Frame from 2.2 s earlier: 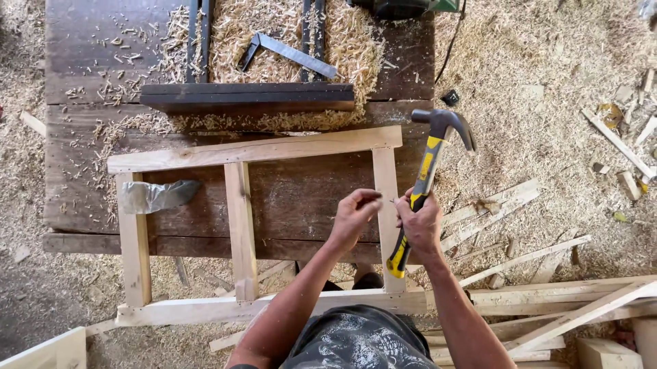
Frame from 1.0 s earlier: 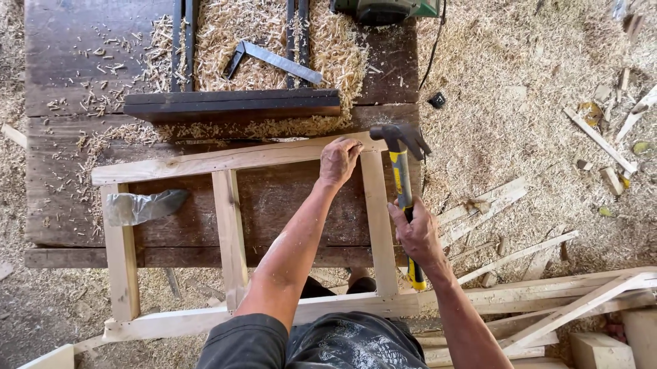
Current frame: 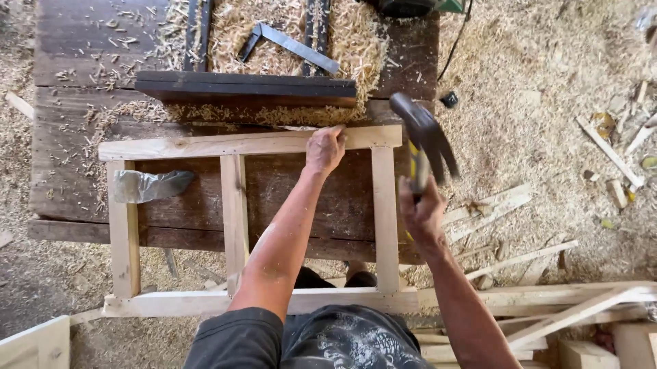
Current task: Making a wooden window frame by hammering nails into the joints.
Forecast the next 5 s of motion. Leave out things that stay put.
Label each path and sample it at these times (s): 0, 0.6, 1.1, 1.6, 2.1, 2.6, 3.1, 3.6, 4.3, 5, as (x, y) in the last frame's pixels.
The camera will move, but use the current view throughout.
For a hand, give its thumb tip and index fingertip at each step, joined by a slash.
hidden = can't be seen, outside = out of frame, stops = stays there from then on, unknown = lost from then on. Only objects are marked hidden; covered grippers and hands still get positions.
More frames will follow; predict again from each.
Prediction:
yellow and black claw hammer: (419, 159) (399, 165) (386, 158) (400, 154) (404, 199) (365, 271) stops
wooden window frame: (235, 223) (235, 223) (235, 223) (235, 223) (235, 223) (252, 215) (170, 207) (99, 103) (142, 97) (130, 94)
left hand: (344, 134)/(343, 130) (345, 137)/(341, 128) (343, 138)/(342, 128) (343, 142)/(341, 130) (188, 299)/(189, 286) (165, 323)/(191, 315) outside outside outside outside
right hand: (404, 182)/(408, 188) (402, 188)/(407, 192) (395, 184)/(404, 188) (402, 174)/(410, 182) (421, 198)/(435, 191) (433, 286)/(432, 284) outside/(487, 345) (554, 115)/(488, 81) (594, 52)/(556, 21) (585, 8)/outside

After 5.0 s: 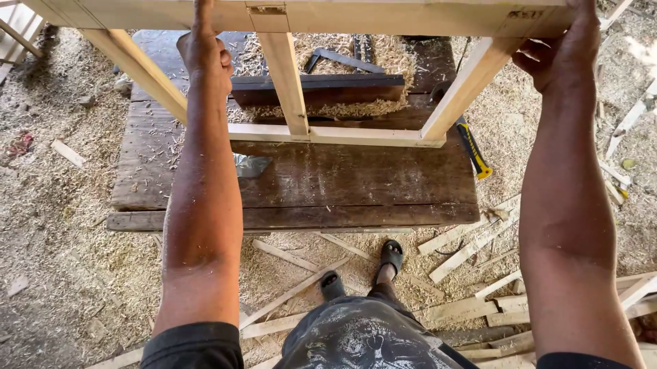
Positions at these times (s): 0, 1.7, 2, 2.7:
wooden window frame: (286, 82) hidden (302, 71) (281, 55)
left hand: outside/(209, 33) (321, 275)/(321, 264) (310, 261)/(318, 260) (307, 258)/(313, 258)

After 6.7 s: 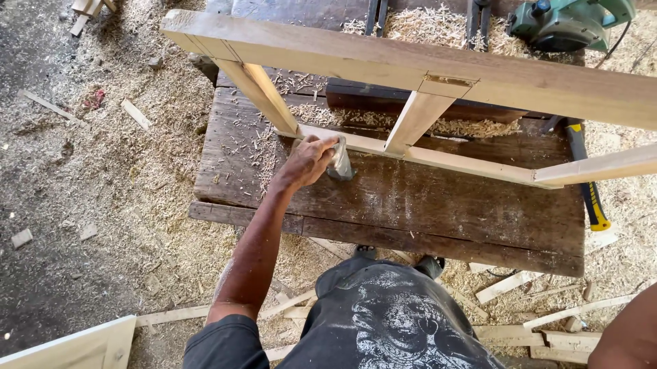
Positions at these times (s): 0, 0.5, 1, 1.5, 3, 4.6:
wooden window frame: hidden hidden (378, 126) (353, 123) (342, 180) outside
clear plastic bag of nails: (340, 161) (344, 162) (290, 170) (280, 182) (267, 152) outside
left hand: (333, 152)/(338, 138) (322, 173)/(314, 146) (293, 166)/(305, 172) (295, 180)/(297, 182) (298, 136)/(284, 123) outside

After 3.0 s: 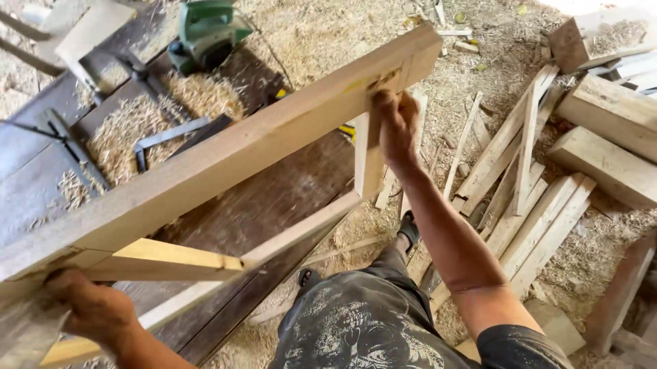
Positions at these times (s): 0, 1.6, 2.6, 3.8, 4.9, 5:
wooden window frame: (174, 261) outside outside outside stops
clear plastic bag of nails: (26, 328) outside (410, 86) (369, 22) outside outside
small black tape measure: hidden (322, 40) (322, 40) (322, 40) (326, 77) (324, 83)
left hand: (65, 278)/(47, 272) outside (403, 74)/(400, 81) (366, 4)/(358, 14) (332, 57)/(318, 77) (328, 60)/(314, 83)
right hand: (386, 95)/(379, 107) outside outside outside outside outside

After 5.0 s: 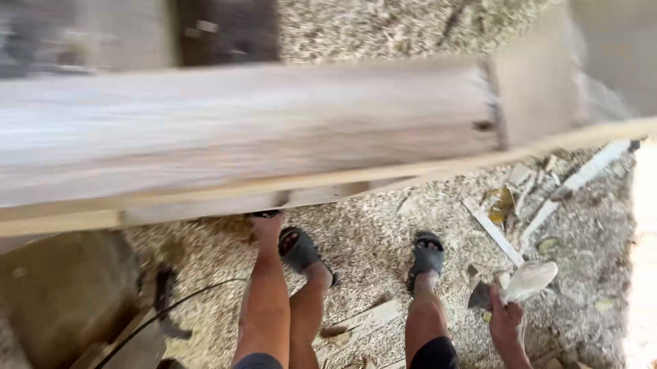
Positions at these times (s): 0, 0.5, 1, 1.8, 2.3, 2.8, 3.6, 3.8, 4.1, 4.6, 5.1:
wooden window frame: (287, 144) (287, 144) (287, 144) (287, 144) (287, 144) (287, 144) (256, 127) (249, 116) (258, 184) (218, 203) (228, 226)
clear plastic bag of nails: (516, 284) (478, 240) (481, 224) (410, 255) (436, 220) (494, 127) (437, 9) (423, 9) (403, 138) (464, 73) (455, 58)
small black tape measure: (266, 213) (247, 268) (242, 309) outside hidden hidden hidden hidden hidden hidden (347, 328)
left hand: (282, 209)/(247, 215) (245, 254)/(243, 262) outside outside outside (299, 317)/(304, 301) (340, 310)/(343, 297) (344, 323)/(346, 307) (320, 269)/(319, 261) (316, 264)/(305, 277) (331, 295)/(338, 305)
right hand: (493, 287)/(488, 302) (453, 250)/(451, 264) (456, 247)/(453, 250) (403, 290)/(405, 283) (420, 250)/(417, 253) (468, 151)/(455, 167) (395, 42)/(384, 66) (389, 59)/(376, 79) (388, 187)/(382, 200) (435, 111)/(423, 135) (431, 86)/(419, 108)

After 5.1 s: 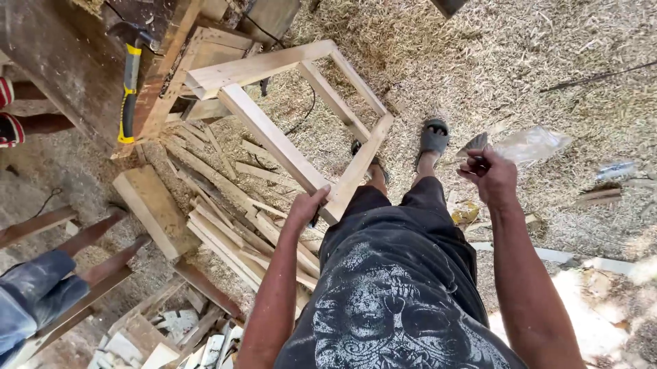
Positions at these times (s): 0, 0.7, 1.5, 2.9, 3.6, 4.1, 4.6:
wooden window frame: (313, 118) (303, 111) (323, 92) (340, 89) (339, 93) (345, 91) (342, 88)
clear plastic bag of nails: (518, 147) (508, 156) (501, 149) (514, 152) (516, 152) (524, 152) (514, 149)
left hand: (327, 188)/(322, 202) (323, 189)/(319, 210) (376, 162)/(363, 179) (391, 155)/(377, 176) (393, 156)/(379, 174) stops
right hand: (490, 148)/(471, 154) (480, 153)/(464, 158) (472, 152)/(457, 155) (484, 152)/(469, 158) (484, 152)/(470, 157) (490, 151)/(476, 157) (479, 150)/(468, 155)

